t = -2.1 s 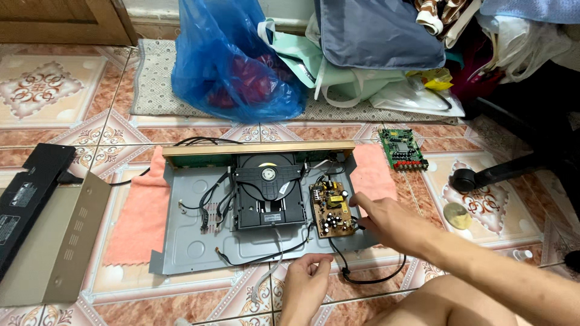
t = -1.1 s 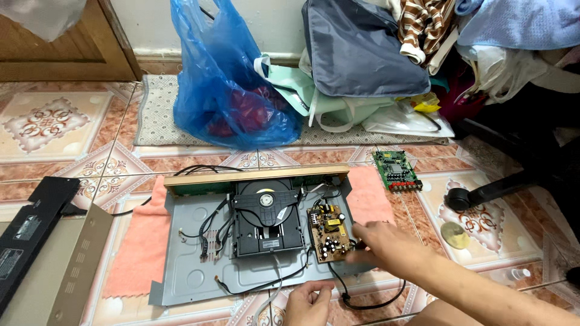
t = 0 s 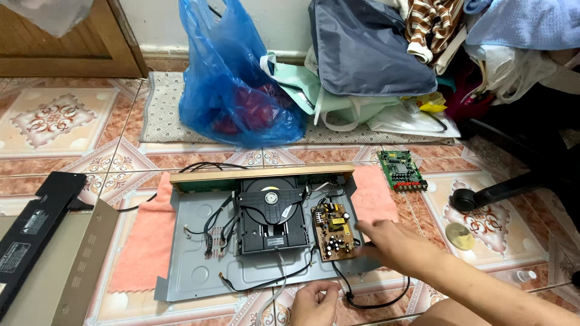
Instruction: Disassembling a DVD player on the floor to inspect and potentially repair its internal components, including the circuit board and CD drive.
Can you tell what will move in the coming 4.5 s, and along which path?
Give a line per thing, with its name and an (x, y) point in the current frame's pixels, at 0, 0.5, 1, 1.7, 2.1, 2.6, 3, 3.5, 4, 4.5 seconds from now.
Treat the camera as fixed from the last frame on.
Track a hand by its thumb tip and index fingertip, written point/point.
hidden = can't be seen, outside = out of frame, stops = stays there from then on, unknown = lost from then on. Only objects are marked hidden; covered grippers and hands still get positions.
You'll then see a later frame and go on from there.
black-handled screwdriver: (366, 246) (367, 244) hidden hidden (411, 232) (416, 239) (419, 235) (448, 220) stops
left hand: (334, 290)/(341, 289) (356, 274)/(360, 276) (360, 260)/(352, 250) (360, 259)/(356, 260) (350, 265)/(352, 267) (356, 258)/(356, 261) (359, 258)/(357, 259) (380, 225)/(377, 232) (387, 216)/(391, 220) (392, 194)/(393, 201)
right hand: (362, 255)/(362, 234) (365, 256)/(364, 242) (356, 250)/(363, 241) (368, 254)/(369, 255) (418, 236)/(414, 231) (424, 239)/(420, 236) (428, 236)/(423, 233) (460, 227)/(455, 227) stops

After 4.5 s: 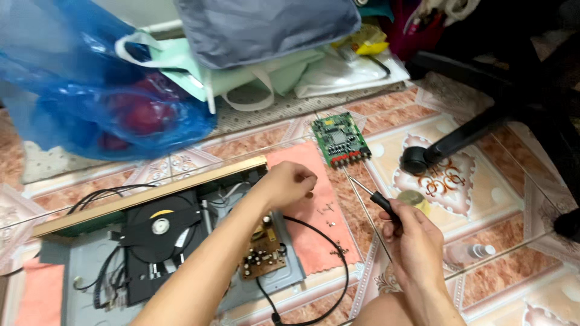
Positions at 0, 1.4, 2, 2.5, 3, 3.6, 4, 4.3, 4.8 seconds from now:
black-handled screwdriver: (379, 199) (255, 190) (256, 187) hidden hidden hidden hidden hidden hidden
left hand: (309, 183)/(313, 191) (274, 300)/(274, 281) (269, 301)/(269, 282) (226, 266)/(225, 248) (252, 207)/(246, 162) (266, 199)/(258, 186) (264, 195)/(254, 191) (269, 201)/(255, 180) (262, 199)/(252, 187)
right hand: (393, 204)/(388, 203) (248, 192)/(259, 194) (251, 194)/(270, 193) (254, 197)/(261, 188) (243, 192)/(243, 197) (246, 188)/(257, 184) (242, 204)/(251, 183) (259, 193)/(256, 188) (243, 201)/(247, 182)

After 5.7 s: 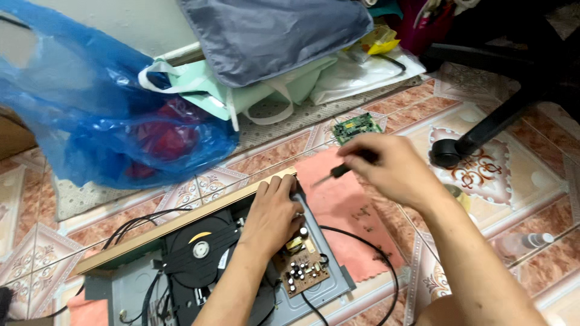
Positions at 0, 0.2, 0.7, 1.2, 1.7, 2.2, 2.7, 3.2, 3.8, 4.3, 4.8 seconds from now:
black-handled screwdriver: (341, 170) (383, 156) (406, 154) (389, 161) (311, 191) (241, 217) (248, 216) hidden hidden hidden hidden
brown power supply circuit board: (302, 262) (302, 262) (302, 262) (302, 262) (302, 262) (292, 252) (283, 257) (285, 255) (280, 264) stops
left hand: (299, 221)/(298, 216) (300, 219)/(295, 216) (314, 211)/(304, 206) (348, 214)/(347, 213) (307, 298)/(286, 266) (343, 294)/(310, 261) (336, 295)/(307, 263) (328, 296)/(315, 273) (332, 294)/(318, 297) (358, 308)/(343, 310) (335, 302)/(323, 322)
right hand: (347, 162)/(339, 155) (398, 149)/(398, 139) (422, 149)/(421, 143) (406, 155)/(405, 150) (294, 199)/(296, 191) (232, 223)/(243, 224) (238, 223)/(252, 224) (265, 226)/(273, 222) (227, 244)/(251, 220) (247, 244)/(246, 228) (230, 244)/(249, 221)

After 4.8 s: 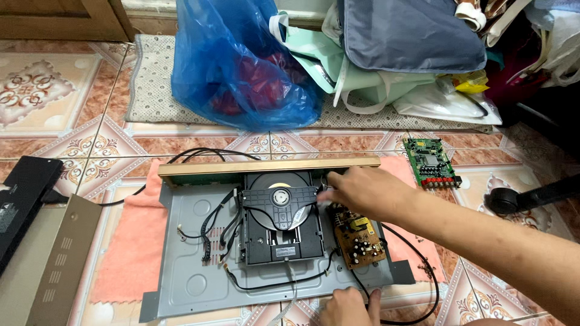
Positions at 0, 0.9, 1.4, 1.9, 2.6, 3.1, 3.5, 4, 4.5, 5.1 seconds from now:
black-handled screwdriver: hidden hidden hidden hidden (355, 186) (344, 197) (337, 203) (330, 213) (333, 218) (338, 215)
brown power supply circuit board: (359, 237) (359, 237) (359, 237) (360, 236) (359, 231) (358, 236) (361, 240) (371, 247) stops
left hand: (379, 292)/(357, 307) (376, 290)/(359, 308) (372, 280)/(350, 272) (365, 271)/(348, 264) (362, 261)/(359, 266) (352, 265)/(353, 265) (365, 267)/(363, 266) (381, 276)/(374, 270) (384, 278)/(378, 272) (379, 279)/(374, 271)
right hand: (322, 203)/(341, 189) (341, 204)/(333, 195) (333, 207)/(338, 191) (345, 194)/(345, 192) (365, 188)/(365, 188) (345, 198)/(332, 194) (331, 211)/(352, 208) (338, 221)/(349, 211) (339, 227)/(351, 216) (368, 224)/(351, 213)

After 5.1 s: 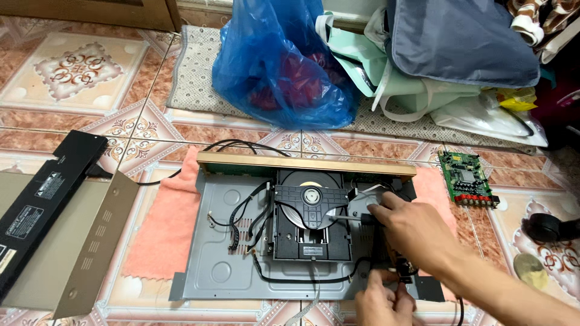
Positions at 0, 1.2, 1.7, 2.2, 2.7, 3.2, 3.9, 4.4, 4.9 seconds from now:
black-handled screwdriver: (366, 219) (378, 207) (373, 215) (370, 206) (390, 202) (455, 231) (426, 208) (437, 222) (434, 212)
brown power supply circuit board: (397, 257) (399, 247) (397, 250) (400, 247) (379, 236) (377, 240) (395, 234) (398, 238) (394, 225)
black power cord: (461, 311) (457, 296) (457, 297) (457, 296) (462, 295) (462, 299) (449, 280) (449, 275) (449, 272)
left hand: (402, 290)/(397, 282) (401, 291)/(396, 284) (403, 293)/(396, 290) (412, 289)/(405, 290) (399, 250)/(362, 224) (407, 269)/(356, 235) (401, 247)/(374, 225) (402, 245)/(386, 230) (421, 233)/(419, 233)
right hand: (398, 232)/(380, 219) (386, 220)/(389, 211) (388, 221)/(390, 211) (386, 220)/(389, 213) (403, 215)/(406, 207) (446, 240)/(445, 237) (407, 219)/(422, 233) (418, 231)/(409, 233) (425, 222)/(406, 218)

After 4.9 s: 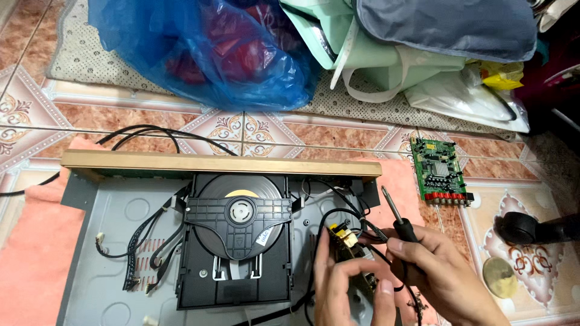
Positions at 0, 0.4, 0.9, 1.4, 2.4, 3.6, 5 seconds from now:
black-handled screwdriver: (404, 230) (412, 226) (415, 231) (433, 213) hidden hidden (378, 190)
black power cord: (417, 308) (415, 302) (408, 285) (411, 278) (399, 272) (393, 266) (392, 271)
left hand: (385, 280)/(382, 277) (379, 272)/(351, 255) (377, 250)/(350, 230) (382, 256)/(332, 214) (379, 256)/(318, 209) (327, 256)/(320, 218) (329, 232)/(325, 222)
right hand: (392, 244)/(370, 236) (398, 245)/(405, 247) (398, 248)/(396, 250) (417, 215)/(396, 228) (374, 225)/(374, 235) (366, 244)/(379, 238) (368, 235)/(358, 235)

